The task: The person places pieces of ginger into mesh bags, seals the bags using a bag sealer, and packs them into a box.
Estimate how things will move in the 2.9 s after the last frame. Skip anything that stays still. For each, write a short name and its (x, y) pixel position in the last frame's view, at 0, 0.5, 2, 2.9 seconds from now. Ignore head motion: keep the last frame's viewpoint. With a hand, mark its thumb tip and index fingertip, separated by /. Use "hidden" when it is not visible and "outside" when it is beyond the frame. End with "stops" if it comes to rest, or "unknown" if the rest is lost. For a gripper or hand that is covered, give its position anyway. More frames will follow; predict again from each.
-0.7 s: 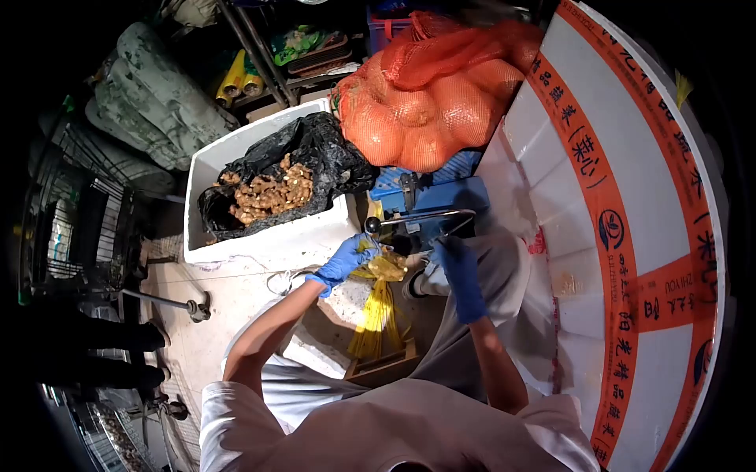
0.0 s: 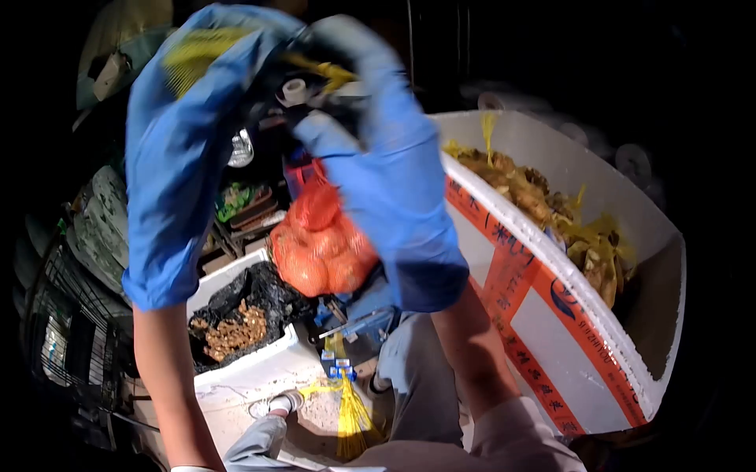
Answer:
yellow mesh bag of ginger: (325, 80) (459, 153) hidden hidden
bundle of empty yellow mesh bags: (352, 419) (352, 419) (352, 419) (336, 405)
left hand: (248, 84)/(249, 47) outside (285, 400)/(290, 396) (317, 428)/(320, 426)
right hand: (301, 134)/(329, 81) (472, 107)/(469, 105) (297, 381)/(284, 362) (336, 366)/(341, 357)

